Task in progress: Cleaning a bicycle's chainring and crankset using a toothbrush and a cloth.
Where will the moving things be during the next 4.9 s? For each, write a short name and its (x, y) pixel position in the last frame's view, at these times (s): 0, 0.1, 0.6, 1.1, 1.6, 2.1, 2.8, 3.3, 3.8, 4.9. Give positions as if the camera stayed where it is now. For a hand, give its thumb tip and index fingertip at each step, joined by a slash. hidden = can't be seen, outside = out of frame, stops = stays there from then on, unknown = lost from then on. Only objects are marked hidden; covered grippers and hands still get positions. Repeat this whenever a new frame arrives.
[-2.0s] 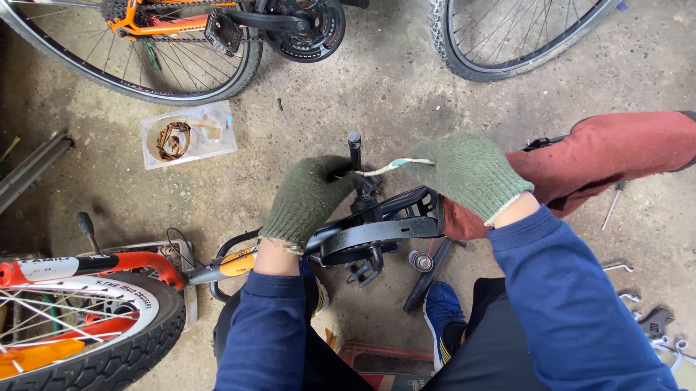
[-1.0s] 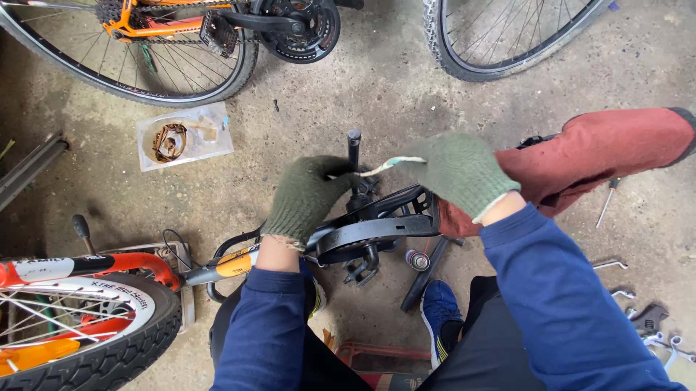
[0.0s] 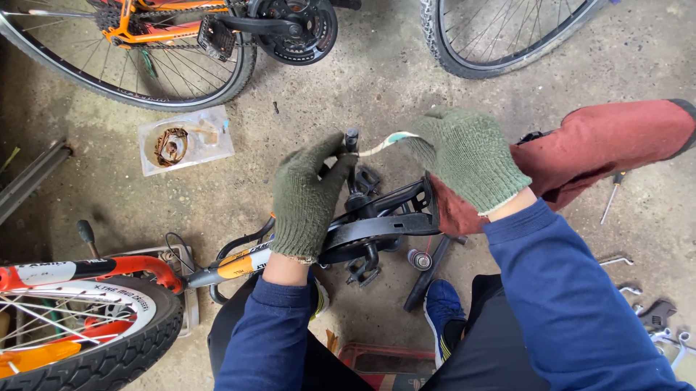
white and green toothbrush: (388, 140) (391, 140) (386, 137) (385, 137) (390, 144) (387, 140) (383, 135) (428, 53) (385, 163) (391, 177)
black bicycle kickstand: (351, 149) (353, 148) (348, 153) (349, 153) (354, 150) (366, 152) (365, 150) (363, 147) (360, 145) (350, 149)
left hand: (356, 155)/(343, 137) (357, 155)/(345, 136) (351, 150)/(340, 132) (350, 151)/(340, 131) (355, 160)/(349, 144) (349, 156)/(339, 134) (367, 145)/(348, 115) (371, 159)/(370, 145) (372, 142)/(328, 106) (362, 147)/(355, 132)
right hand: (415, 162)/(414, 150) (414, 162)/(413, 151) (406, 160)/(408, 149) (401, 158)/(406, 147) (402, 151)/(408, 141) (399, 155)/(400, 144) (412, 128)/(412, 119) (443, 79)/(437, 79) (396, 170)/(395, 161) (399, 172)/(412, 163)

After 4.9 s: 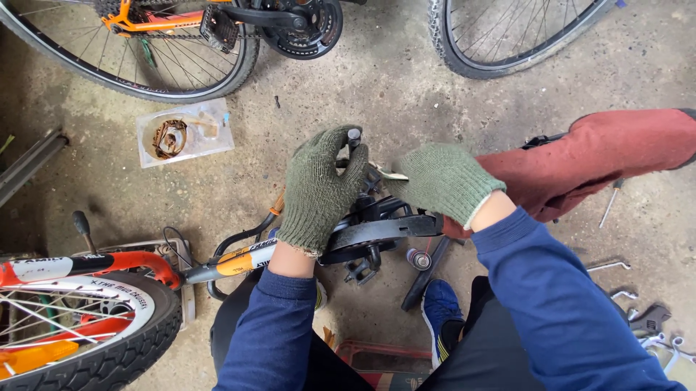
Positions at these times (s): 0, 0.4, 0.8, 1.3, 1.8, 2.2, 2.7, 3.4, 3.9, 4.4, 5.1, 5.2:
white and green toothbrush: (394, 176) (395, 169) (397, 166) (402, 167) (389, 162) (392, 167) (391, 166) (379, 171) (381, 163) (393, 168) (382, 177) (382, 176)
right hand: (402, 171)/(414, 161) (404, 171)/(417, 161) (405, 177)/(415, 163) (409, 184)/(417, 172) (392, 182)/(404, 173) (393, 183)/(400, 176) (386, 178)/(394, 178) (385, 177)/(386, 176) (389, 168)/(389, 166) (385, 183)/(390, 180) (388, 179)/(397, 176) (394, 178)/(401, 176)

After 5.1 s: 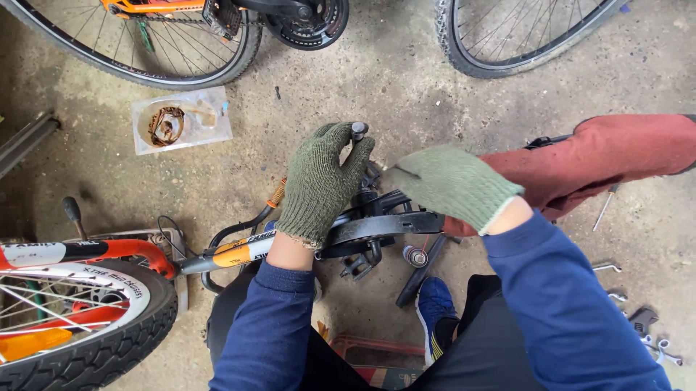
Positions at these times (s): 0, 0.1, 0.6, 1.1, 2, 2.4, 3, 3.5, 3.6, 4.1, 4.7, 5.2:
white and green toothbrush: (384, 173) (383, 172) (389, 173) (403, 184) (416, 147) (392, 169) (413, 151) (417, 151) (420, 149) (405, 163) stops
right hand: (390, 175)/(398, 173) (396, 174)/(402, 172) (410, 188)/(418, 183) (420, 199)/(420, 191) (425, 154)/(424, 139) (388, 151)/(391, 136) (413, 119)/(413, 113) (402, 134)/(405, 130) (400, 133)/(403, 131) (405, 132)/(406, 131) (403, 128)/(402, 127) (400, 136)/(397, 137)

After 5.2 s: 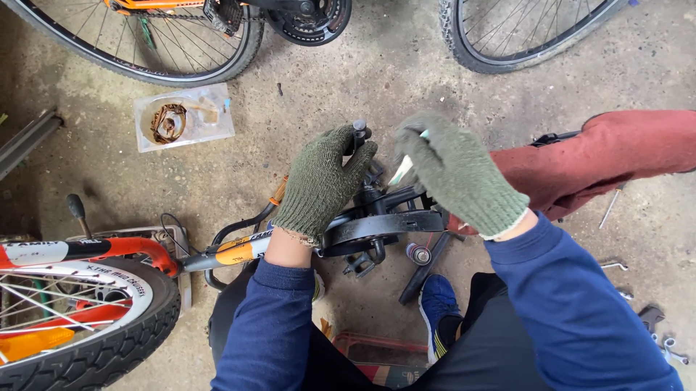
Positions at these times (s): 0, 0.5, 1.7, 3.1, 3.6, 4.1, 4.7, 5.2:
white and green toothbrush: (406, 165) (407, 168) (373, 173) (376, 177) (359, 205) (369, 188) (392, 187) (403, 177)
right hand: (398, 136)/(396, 136) (410, 124)/(406, 126) (390, 171)/(374, 159) (379, 182)/(373, 174) (368, 184)/(362, 175) (378, 180)/(369, 172) (385, 187)/(374, 178) (383, 166)/(378, 155)

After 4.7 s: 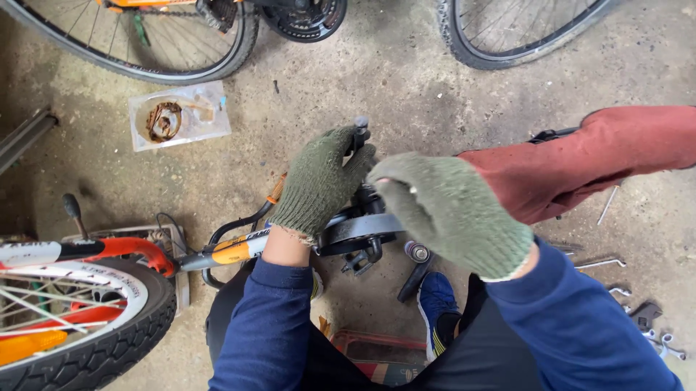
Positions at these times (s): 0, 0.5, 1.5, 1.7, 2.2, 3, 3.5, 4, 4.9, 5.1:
white and green toothbrush: (391, 185) (402, 174) (395, 192) (412, 190) (383, 188) (371, 194) (375, 190) (378, 186) (375, 178) (385, 173)
left hand: (369, 148)/(365, 125) (370, 145)/(365, 133) (369, 148)/(365, 134) (369, 148)/(366, 126) (369, 149)/(365, 137) (371, 148)/(365, 137) (372, 147)/(364, 141) (358, 174)/(353, 172) (364, 175)/(359, 172) (373, 179)/(373, 166)
right hand: (385, 184)/(373, 175) (383, 163)/(377, 151) (403, 174)/(393, 165) (439, 215)/(430, 185) (400, 168)/(383, 164) (369, 168)/(361, 157) (381, 152)/(372, 151) (379, 145)/(372, 140) (373, 155)/(371, 136) (382, 154)/(381, 132)

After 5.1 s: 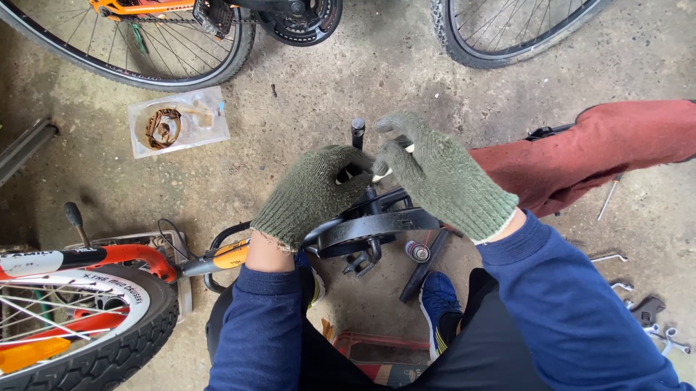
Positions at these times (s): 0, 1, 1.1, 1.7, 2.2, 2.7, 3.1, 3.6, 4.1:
white and green toothbrush: (383, 173) (366, 164) (365, 161) (355, 168) (346, 161) (345, 156) (341, 154) (334, 149) (353, 153)
left hand: (372, 179)/(371, 167) (377, 187)/(363, 175) (385, 187)/(371, 175) (384, 185)/(380, 166) (380, 174)/(368, 166) (373, 168)/(367, 160) (364, 169)/(364, 156) (357, 165)/(353, 158) (375, 172)/(373, 158)
right hand: (379, 154)/(377, 132) (359, 170)/(363, 147) (358, 169)/(362, 148) (368, 160)/(372, 136) (383, 146)/(394, 127) (374, 153)/(389, 128) (370, 155)/(387, 131) (370, 148)/(381, 130) (388, 130)/(391, 113)

